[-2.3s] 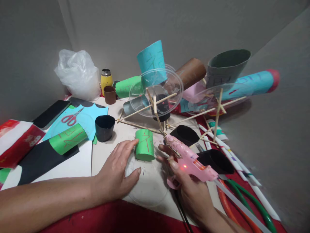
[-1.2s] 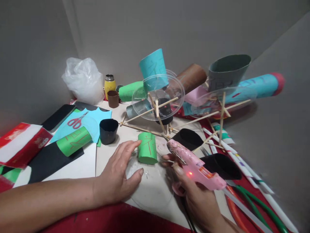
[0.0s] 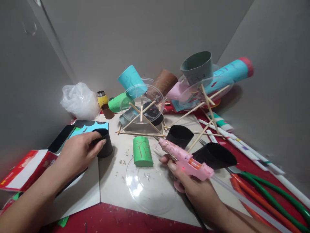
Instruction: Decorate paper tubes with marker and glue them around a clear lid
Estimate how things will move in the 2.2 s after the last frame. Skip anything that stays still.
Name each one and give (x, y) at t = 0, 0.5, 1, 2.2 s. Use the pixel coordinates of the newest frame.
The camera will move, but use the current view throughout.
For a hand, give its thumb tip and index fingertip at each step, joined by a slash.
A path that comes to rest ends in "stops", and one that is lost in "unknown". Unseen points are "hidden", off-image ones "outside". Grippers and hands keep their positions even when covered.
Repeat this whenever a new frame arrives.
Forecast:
pink hot glue gun: (185, 162) (188, 167) (192, 172) (215, 179)
green paper tube with red markings: (142, 151) (142, 151) (144, 166) (136, 149)
clear round plastic lid: (151, 183) (151, 183) (163, 205) (151, 181)
small black paper tube: (104, 144) (102, 151) stops
left hand: (103, 141)/(101, 145) (124, 165)/(125, 162) (138, 179)/(136, 168) (135, 176)/(133, 177)

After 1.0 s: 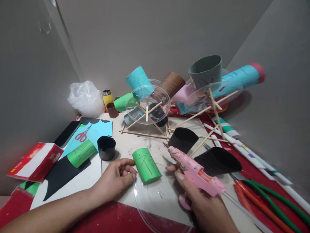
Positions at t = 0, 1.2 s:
pink hot glue gun: (195, 173) (219, 182)
green paper tube with red markings: (146, 165) (140, 147)
clear round plastic lid: (164, 204) (154, 180)
left hand: (141, 176)/(138, 166) (138, 174)/(135, 175)
right hand: (174, 179)/(170, 166) (187, 181)/(180, 171)

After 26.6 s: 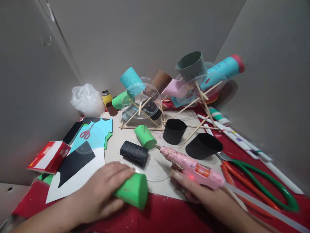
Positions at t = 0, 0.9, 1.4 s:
pink hot glue gun: hidden (206, 176) (199, 174)
green paper tube with orange markings: (131, 189) (151, 191) (153, 196)
left hand: (122, 192)/(133, 170) (157, 214)/(156, 169) (162, 218)/(158, 179)

